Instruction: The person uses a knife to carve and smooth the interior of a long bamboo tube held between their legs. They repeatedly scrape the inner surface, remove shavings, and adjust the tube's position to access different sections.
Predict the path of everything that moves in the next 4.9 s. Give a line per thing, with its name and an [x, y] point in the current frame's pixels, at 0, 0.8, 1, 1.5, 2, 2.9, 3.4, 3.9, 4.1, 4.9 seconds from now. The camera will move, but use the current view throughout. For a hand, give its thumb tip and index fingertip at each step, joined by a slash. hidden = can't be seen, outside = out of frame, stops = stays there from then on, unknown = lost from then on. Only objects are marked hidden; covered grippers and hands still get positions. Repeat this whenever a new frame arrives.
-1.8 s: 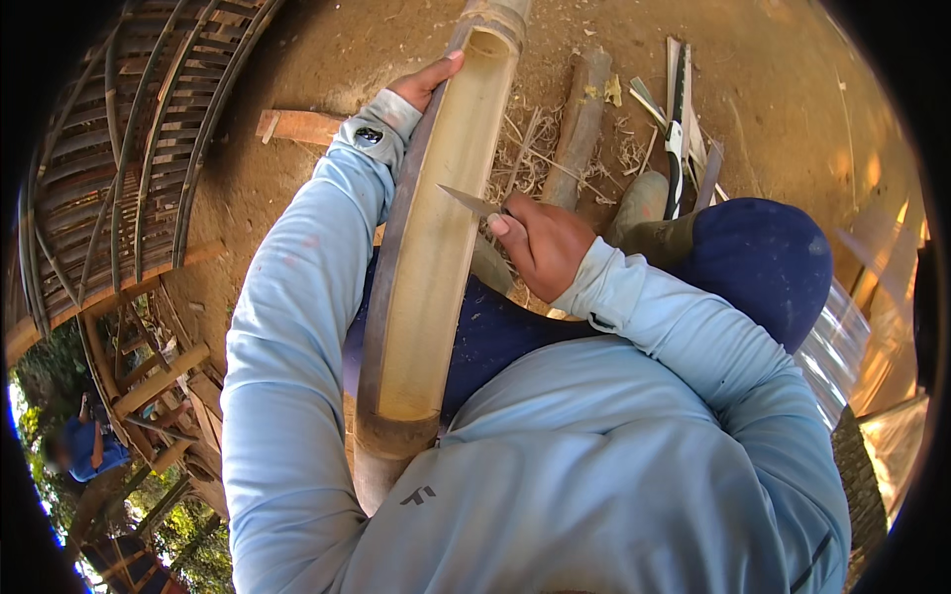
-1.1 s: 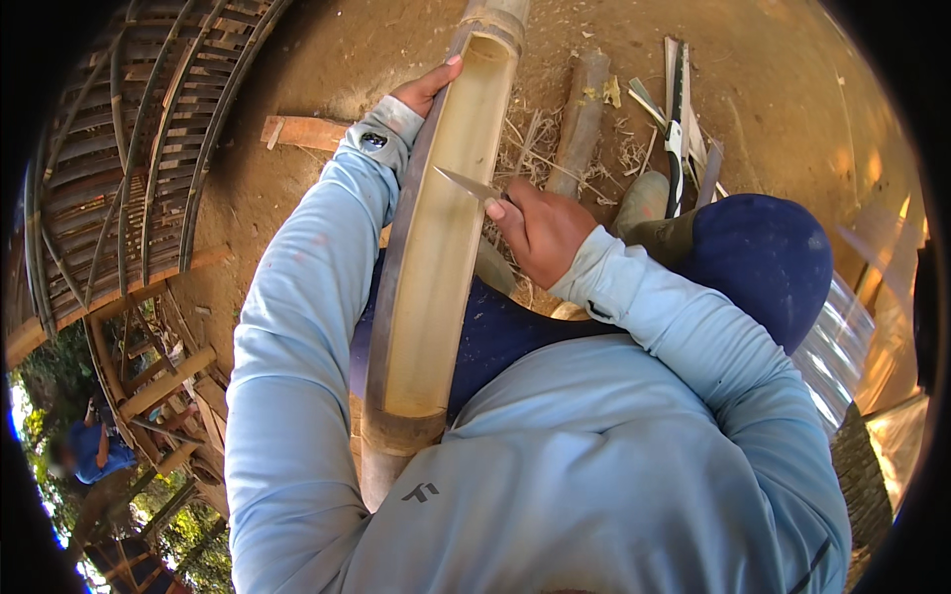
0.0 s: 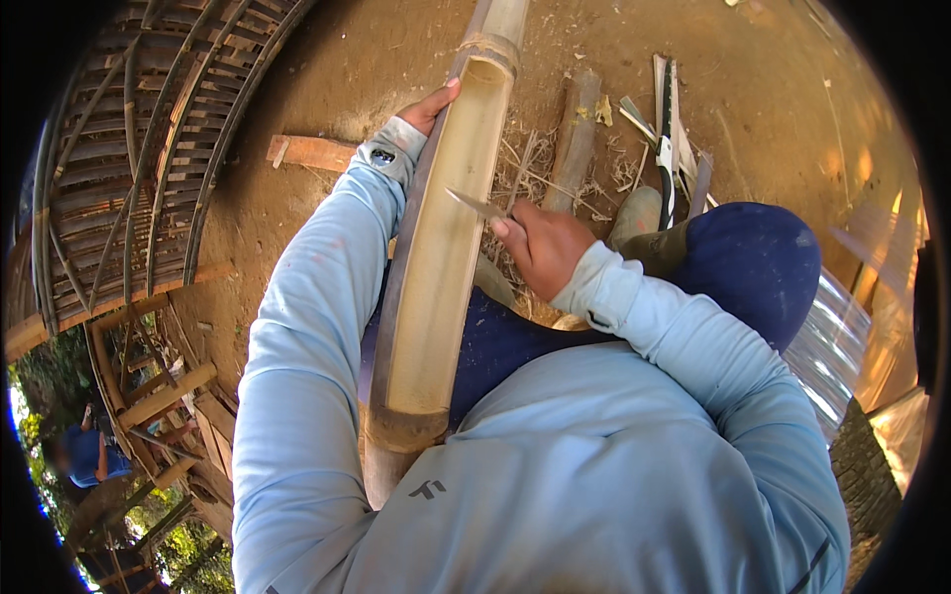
small carving knife: [484, 208] [479, 191] [493, 222] [485, 206] [487, 190] [491, 155] [496, 145] [503, 103] [499, 129] [502, 86]
right hand: [501, 226]/[522, 230] [496, 216]/[517, 220] [506, 238]/[528, 243] [508, 229]/[529, 232] [504, 206]/[528, 208] [507, 167]/[526, 180] [510, 151]/[530, 171] [514, 106]/[532, 127] [515, 128]/[535, 147] [515, 91]/[530, 110]

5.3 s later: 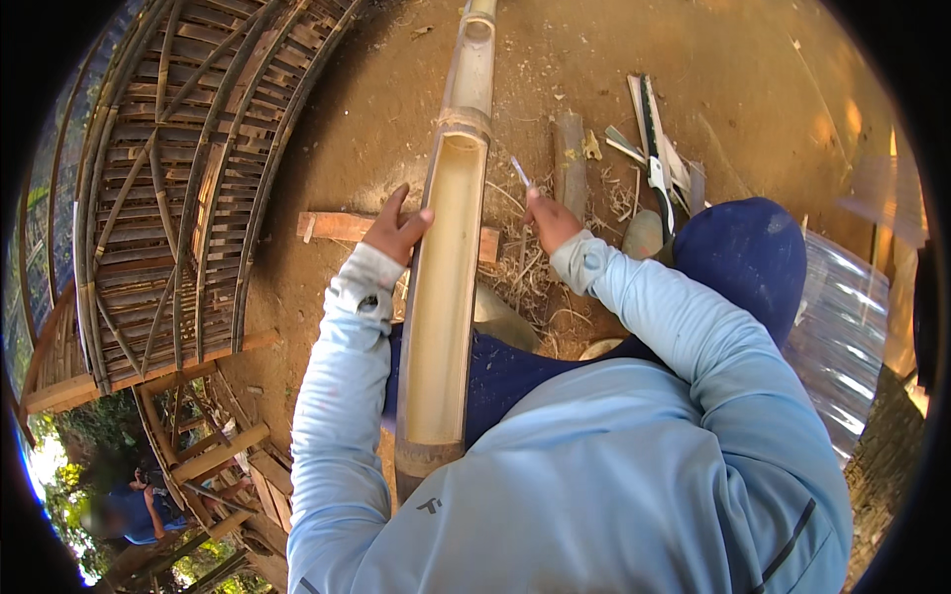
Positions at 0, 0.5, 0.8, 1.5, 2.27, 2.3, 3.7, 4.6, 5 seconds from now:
small carving knife: [525, 178] [495, 200] [482, 271] [483, 282] [479, 282] [479, 282] [470, 280] [476, 279] [474, 270]
left hand: [433, 208]/[408, 195] [434, 294]/[426, 237] [449, 314]/[401, 247] [441, 330]/[402, 259] [420, 325]/[411, 265] stops
right hand: [530, 190]/[524, 218] [513, 209]/[511, 233] [499, 279]/[523, 285] [499, 292]/[525, 291] [497, 293]/[520, 293] [496, 292]/[520, 293] [488, 289]/[505, 291] [492, 288]/[517, 291] [488, 283]/[513, 282]

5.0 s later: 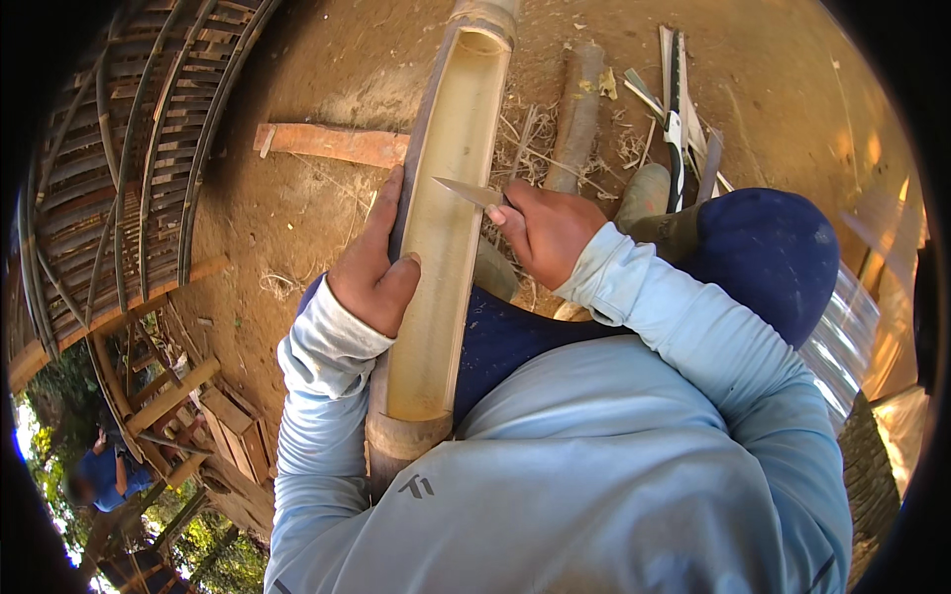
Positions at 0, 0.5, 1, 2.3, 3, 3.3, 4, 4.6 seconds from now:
small carving knife: [477, 195] [490, 215] [484, 199] [476, 156] [474, 181] [484, 187] [482, 155] [493, 173]
right hand: [495, 213]/[522, 216] [513, 235]/[537, 237] [502, 214]/[525, 219] [500, 178]/[521, 185] [493, 198]/[516, 202] [501, 206]/[523, 207] [503, 174]/[522, 183] [511, 191]/[529, 199]

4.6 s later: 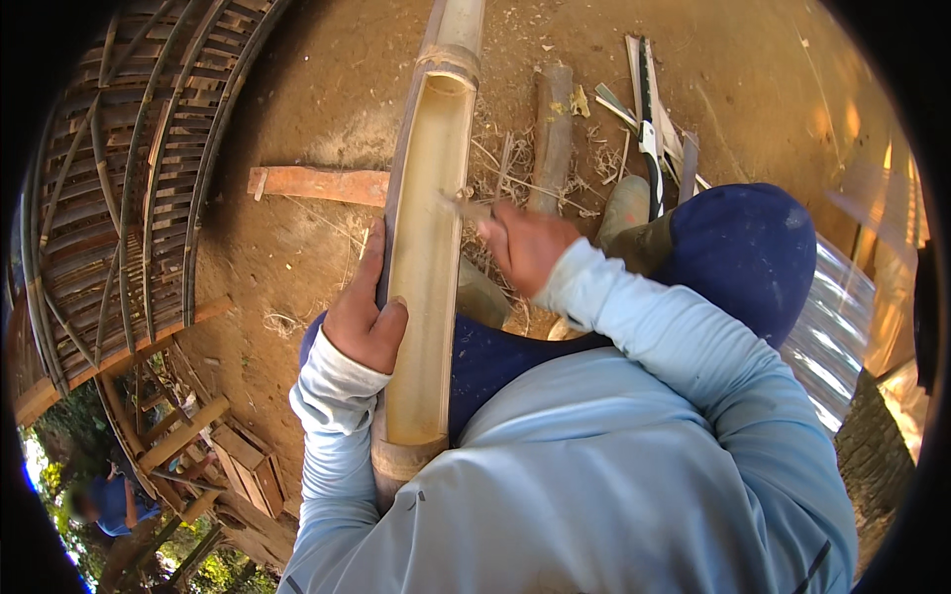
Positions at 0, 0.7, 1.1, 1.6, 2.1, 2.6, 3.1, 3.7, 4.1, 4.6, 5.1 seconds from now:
small carving knife: [470, 208] [457, 175] [459, 198] [459, 200] [464, 207] [461, 138] [462, 167] [467, 151] [461, 147] [465, 132] [467, 114]
right hand: [487, 224]/[506, 228] [477, 197]/[497, 207] [474, 206]/[494, 211] [479, 212]/[497, 222] [481, 217]/[501, 230] [476, 152]/[496, 169] [477, 174]/[499, 187] [480, 159]/[503, 175] [476, 154]/[496, 175] [480, 144]/[496, 164] [480, 121]/[492, 141]

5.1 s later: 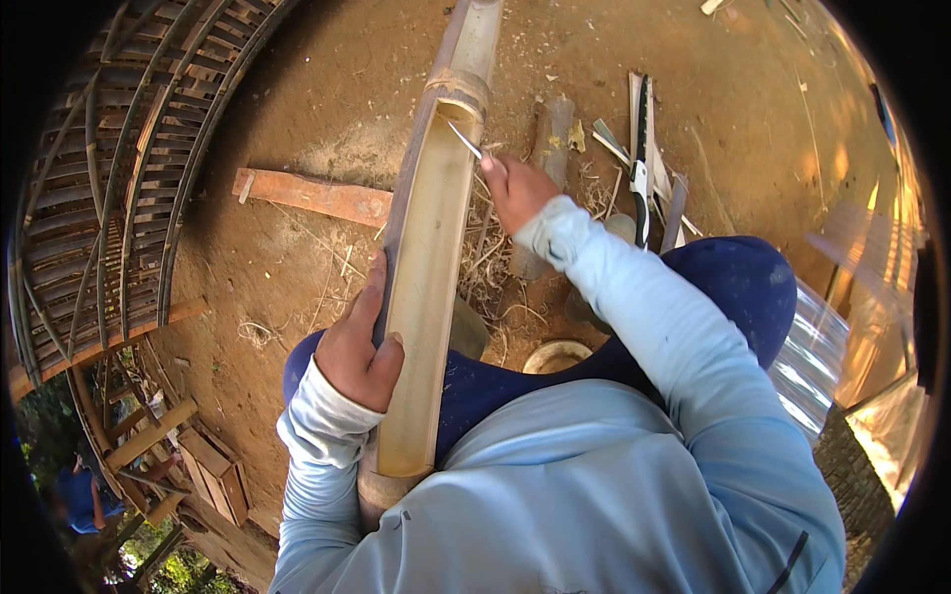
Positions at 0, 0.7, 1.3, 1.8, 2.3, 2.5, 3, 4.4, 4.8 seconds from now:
small carving knife: [473, 148] [471, 169] [472, 175] [474, 160] [478, 149] [476, 142] [476, 129] [483, 228] [446, 268]
left hand: [384, 345]/[375, 264] [387, 346]/[373, 264] [386, 344]/[373, 260] [387, 349]/[375, 265] [390, 345]/[375, 261] [387, 345]/[374, 262] [385, 344]/[374, 265] [383, 326]/[390, 236] [379, 318]/[377, 249]
right hand: [486, 158]/[493, 177] [487, 180]/[494, 195] [487, 177]/[495, 197] [489, 169]/[496, 186] [493, 156]/[501, 174] [491, 148]/[499, 162] [489, 137]/[499, 152] [503, 244]/[507, 229] [468, 284]/[487, 286]

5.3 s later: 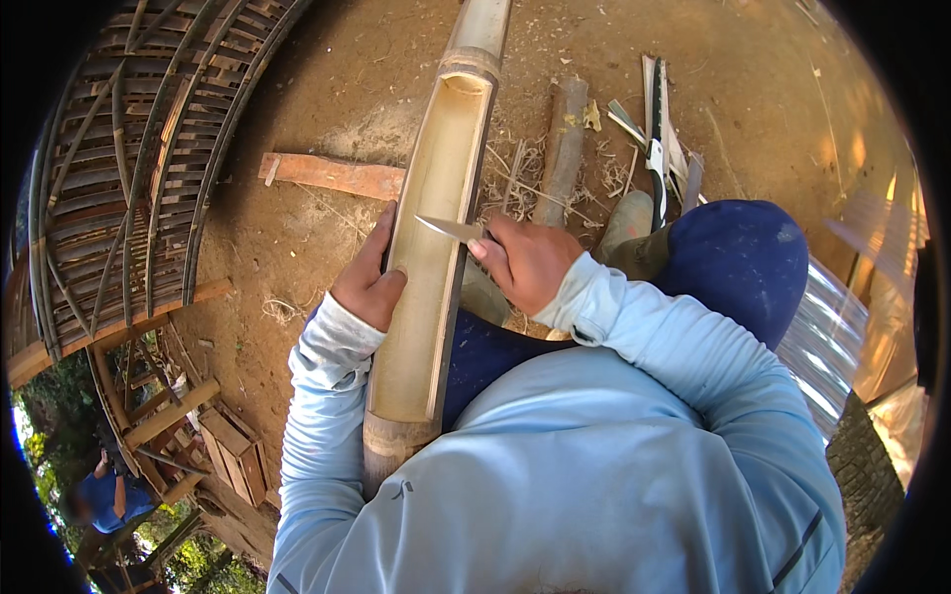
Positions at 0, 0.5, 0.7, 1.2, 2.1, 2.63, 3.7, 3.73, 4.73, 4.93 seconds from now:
small carving knife: [458, 230] [462, 217] [468, 222] [473, 224] [477, 188] [483, 141] [496, 95] [492, 98] [483, 110] [481, 99]
right hand: [477, 246]/[502, 247] [479, 230]/[502, 232] [484, 237]/[507, 242] [491, 237]/[514, 243] [496, 193]/[512, 210] [500, 140]/[519, 158] [508, 99]/[527, 113] [507, 104]/[526, 118] [499, 115]/[522, 126] [497, 104]/[520, 117]

